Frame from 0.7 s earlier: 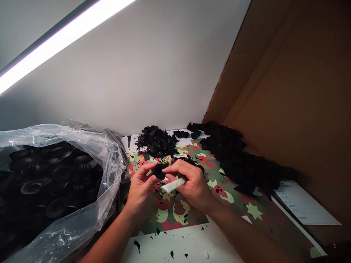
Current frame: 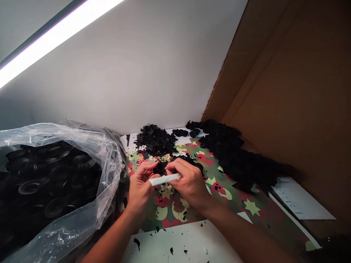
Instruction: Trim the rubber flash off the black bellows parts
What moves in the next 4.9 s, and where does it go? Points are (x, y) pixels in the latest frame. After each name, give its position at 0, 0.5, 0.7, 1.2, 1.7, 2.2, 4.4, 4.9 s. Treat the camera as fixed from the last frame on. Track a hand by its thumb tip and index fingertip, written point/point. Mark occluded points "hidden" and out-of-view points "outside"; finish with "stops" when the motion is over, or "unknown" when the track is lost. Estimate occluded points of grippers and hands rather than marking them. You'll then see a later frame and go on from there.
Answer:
white flat trimming tool: (165, 179) (180, 158) (182, 182) (163, 198) (184, 168) (166, 202) (193, 149) (184, 152)
ragged black rubber flash sheet: (189, 164) (189, 164) (189, 164) (189, 164) (189, 164) (189, 164) (189, 164) (184, 176)
left hand: (161, 175)/(157, 167) (153, 171)/(151, 163) (155, 172)/(153, 162) (160, 175)/(156, 167) stops
right hand: (170, 170)/(168, 176) (177, 158)/(179, 167) (172, 167)/(165, 170) (166, 177)/(162, 182) (175, 165)/(173, 169) (166, 177)/(163, 183) (196, 154)/(199, 160) (176, 157)/(187, 163)

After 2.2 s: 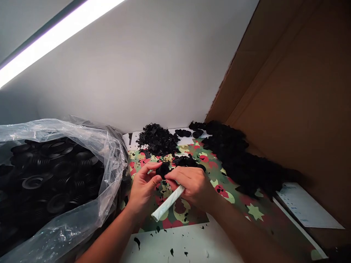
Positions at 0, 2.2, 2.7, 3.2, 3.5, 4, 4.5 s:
white flat trimming tool: (168, 202) (196, 150) (187, 152) (183, 164) (172, 176) (173, 169) (177, 177)
black rubber bellows: (163, 170) hidden hidden (162, 171) (162, 178) stops
ragged black rubber flash sheet: (190, 164) (190, 164) (185, 175) (163, 186) (162, 194) (163, 191) (161, 189)
right hand: (169, 177)/(165, 182) (200, 155)/(202, 161) (179, 157)/(190, 163) (175, 162)/(168, 163) (162, 179)/(162, 173) (164, 179)/(171, 174) (165, 175)/(167, 175)

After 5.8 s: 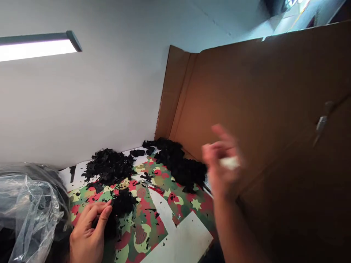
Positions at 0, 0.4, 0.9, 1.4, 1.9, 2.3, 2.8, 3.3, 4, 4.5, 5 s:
white flat trimming tool: (229, 162) (172, 170) (128, 198) (127, 201) (127, 187) (129, 196) (124, 217) (138, 188) (127, 228) (130, 222) (134, 202)
black rubber bellows: (112, 208) (108, 218) (109, 216) (113, 220) (123, 213) (121, 217) (121, 224) (117, 218) (112, 222) (116, 219) (117, 217)
ragged black rubber flash sheet: (122, 207) (116, 222) (115, 229) (118, 235) (124, 230) (124, 243) (124, 245) (120, 238) (116, 253) (117, 249) (116, 245)
left hand: (109, 207)/(109, 213) (102, 212)/(109, 215) (109, 214)/(112, 208) (122, 218)/(122, 212) (129, 214)/(125, 216) (127, 217)/(126, 214) (129, 215)/(127, 221) (122, 218)/(119, 211) (123, 218)/(117, 217) (125, 218)/(117, 215) (123, 218)/(116, 214)
right hand: (208, 147)/(207, 153) (159, 177)/(162, 181) (110, 210)/(114, 209) (125, 208)/(126, 213) (130, 202)/(130, 201) (132, 201)/(133, 201) (124, 211)/(124, 220) (129, 194)/(136, 204) (124, 213)/(116, 216) (131, 204)/(129, 214) (122, 209)/(126, 219)

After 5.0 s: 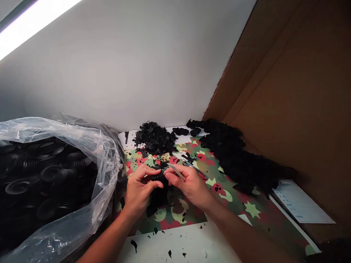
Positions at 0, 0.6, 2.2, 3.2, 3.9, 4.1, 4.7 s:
white flat trimming tool: (177, 171) (194, 161) hidden (165, 157) (175, 173) (180, 167) (185, 161)
black rubber bellows: (160, 178) (167, 166) (162, 172) (166, 176) (158, 178) (159, 177) (155, 173)
ragged black rubber flash sheet: (159, 197) (167, 183) (172, 185) (175, 187) (180, 183) (181, 186) (181, 186)
left hand: (166, 180)/(160, 175) (160, 174)/(155, 162) (159, 180)/(161, 165) (164, 180)/(167, 181) (165, 182)/(161, 174) (166, 181)/(160, 172) (152, 173)/(156, 165)
right hand: (166, 173)/(168, 182) (175, 164)/(178, 176) unknown

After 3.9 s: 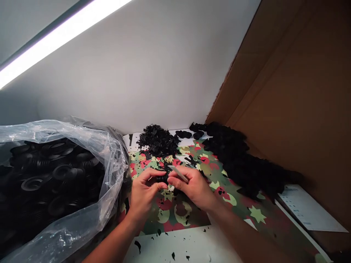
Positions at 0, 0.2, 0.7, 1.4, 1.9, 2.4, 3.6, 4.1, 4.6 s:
white flat trimming tool: (179, 174) (184, 168) (188, 163) (199, 155) (180, 172) (184, 163) (188, 154) (216, 140) (226, 139)
black rubber bellows: (162, 178) (162, 177) (159, 173) (159, 190) hidden hidden hidden hidden hidden
black rubber bellows: hidden hidden hidden (193, 178) (187, 180) (167, 171) (168, 178) (159, 170) (150, 171)
ragged black rubber flash sheet: (184, 183) (185, 185) (185, 185) (185, 185) (192, 186) (186, 202) (182, 202) (176, 197) (176, 197)
left hand: (168, 182)/(165, 175) (169, 182)/(164, 173) (156, 173)/(160, 166) (152, 185)/(160, 181) (133, 174)/(136, 166) (172, 176)/(166, 167) (173, 183)/(167, 174) (158, 169)/(153, 164) (145, 162)/(145, 167)
right hand: (169, 174)/(171, 181) (168, 176)/(170, 184) (174, 166)/(176, 175) (188, 152)/(185, 163) (180, 176)/(186, 179) (175, 164)/(176, 174) (182, 155)/(184, 163) (208, 144)/(208, 152) (216, 140)/(214, 149)

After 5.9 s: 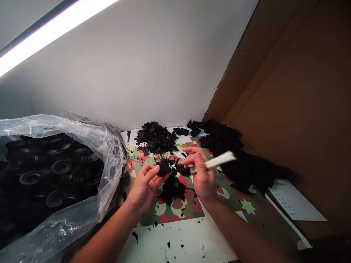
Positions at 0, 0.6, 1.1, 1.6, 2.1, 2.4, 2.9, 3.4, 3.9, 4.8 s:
white flat trimming tool: (214, 162) (197, 193) (191, 192) (208, 161) (187, 192) (187, 195) (210, 180) (200, 199) (199, 205) (198, 187)
black rubber bellows: (163, 168) (160, 167) (162, 168) (160, 165) (164, 169) (163, 173) (157, 173) (158, 175) stops
left hand: (161, 166)/(156, 169) (164, 168)/(155, 160) (167, 173)/(158, 159) (158, 163)/(157, 160) (168, 174)/(163, 161) (170, 179)/(166, 166) (163, 174)/(161, 171) (162, 176)/(163, 174) (163, 177)/(164, 175) (166, 181)/(165, 179)
right hand: (197, 153)/(180, 164) (171, 172)/(171, 174) (169, 171)/(166, 175) (186, 152)/(186, 157) (167, 169)/(167, 167) (168, 173)/(164, 167) (191, 163)/(172, 157) (169, 180)/(168, 184) (168, 180)/(167, 189) (169, 180)/(169, 184)

